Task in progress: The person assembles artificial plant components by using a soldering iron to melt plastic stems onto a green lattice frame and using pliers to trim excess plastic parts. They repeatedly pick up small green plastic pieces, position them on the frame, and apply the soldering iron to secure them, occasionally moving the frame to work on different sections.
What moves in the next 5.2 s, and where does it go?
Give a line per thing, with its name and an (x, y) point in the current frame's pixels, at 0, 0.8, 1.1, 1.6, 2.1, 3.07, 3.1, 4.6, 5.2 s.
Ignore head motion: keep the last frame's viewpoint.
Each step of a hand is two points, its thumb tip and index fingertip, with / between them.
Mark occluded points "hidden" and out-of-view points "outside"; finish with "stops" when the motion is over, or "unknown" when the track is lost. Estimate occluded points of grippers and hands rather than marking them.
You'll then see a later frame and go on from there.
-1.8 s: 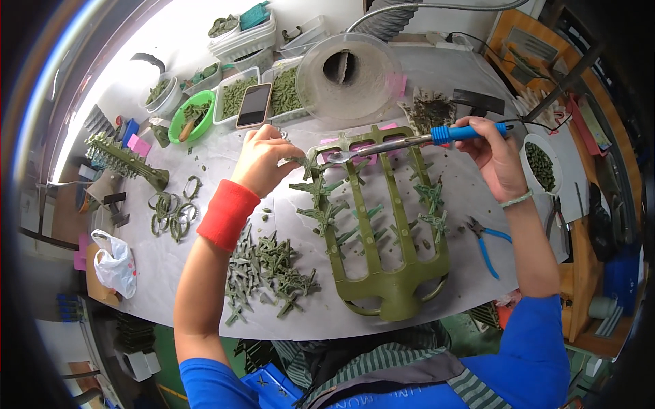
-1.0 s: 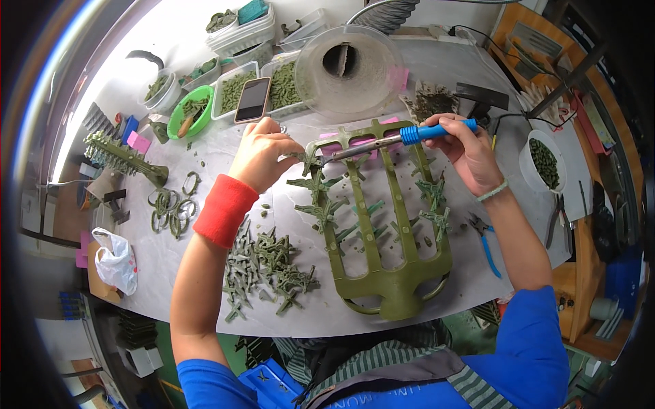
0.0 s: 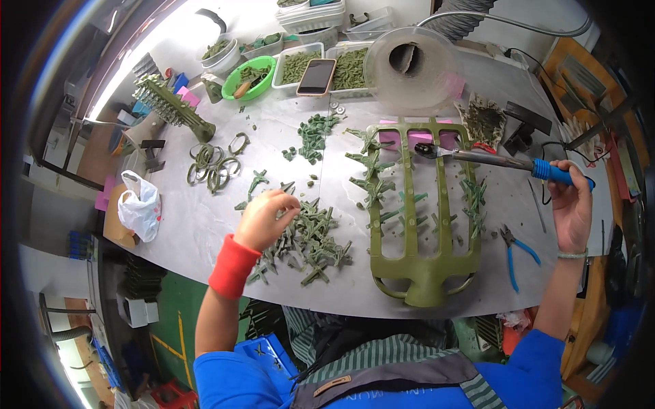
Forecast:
blue-handled soldering iron: (512, 164) (493, 254) (469, 260) (457, 251) (479, 272) (495, 277) (493, 275) (448, 214) (455, 244)
green plastic sprig: hidden (347, 234) (369, 230) (378, 226) stops
green plastic sprig: hidden hidden hidden hidden hidden (313, 207) (319, 196) (404, 141) (405, 139)
left hand: (295, 213)/(294, 210) (334, 237)/(339, 226) (352, 231)/(362, 223) (356, 225)/(366, 218) (347, 223)/(359, 210) (303, 221)/(303, 210) (306, 204)/(306, 193) (383, 134)/(394, 129) (367, 118)/(387, 100)
right hand: (576, 170)/(563, 162) (555, 267)/(542, 262) (524, 269)/(510, 265) (507, 257)/(493, 251) (536, 276)/(523, 272) (546, 306)/(535, 297) (542, 307)/(532, 297) (459, 253)/(462, 241) (478, 286)/(477, 274)

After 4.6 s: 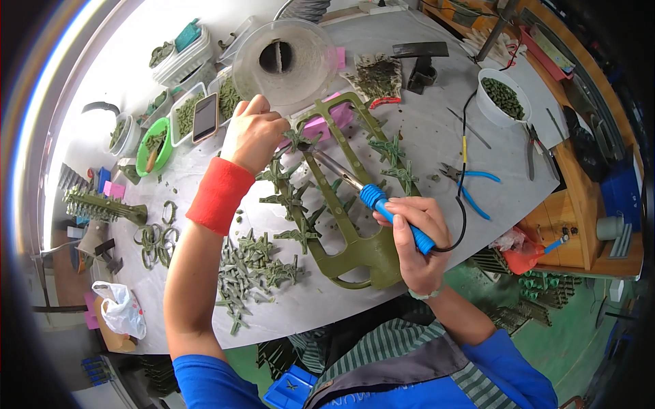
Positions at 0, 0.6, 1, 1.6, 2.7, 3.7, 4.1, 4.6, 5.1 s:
blue-handled soldering iron: (362, 187) (385, 212) (396, 223) (400, 231) (388, 216) (421, 240) (426, 248) (422, 246) (416, 241)
green plastic sprig: hidden hidden (275, 270) (277, 283) (308, 160) stops
green plastic sprig: hidden hidden (296, 281) (296, 281) (296, 281) (296, 281) (298, 282) (323, 201) (324, 188)
left hand: (278, 141)/(285, 131) (253, 135)/(261, 109) (268, 277)/(260, 269) (276, 294)/(271, 283) (291, 167)/(299, 152) (238, 188)/(235, 176) (298, 291)/(288, 285) (304, 214)/(308, 201) (299, 195)/(312, 185)
right hand: (394, 219)/(390, 207) (432, 242)/(423, 232) (452, 254)/(439, 244) (457, 263)/(444, 251) (428, 242)/(422, 233) (473, 266)/(462, 257) (478, 274)/(467, 264) (466, 267)/(458, 261) (456, 261)/(450, 255)

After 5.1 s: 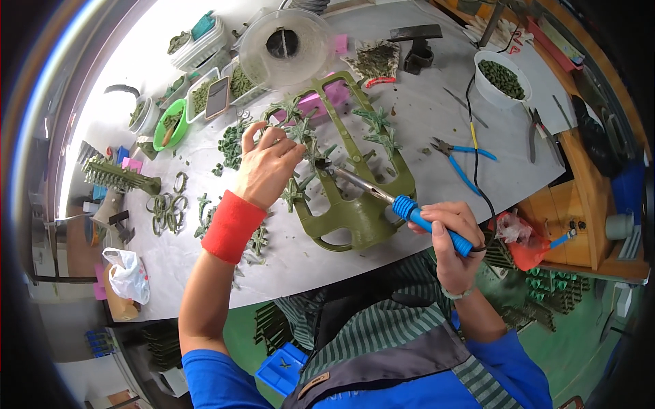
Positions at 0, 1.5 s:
blue-handled soldering iron: (391, 199) (425, 217)
left hand: (291, 160)/(303, 151) (251, 246)/(252, 235)
right hand: (433, 224)/(426, 216) (486, 237)/(471, 229)

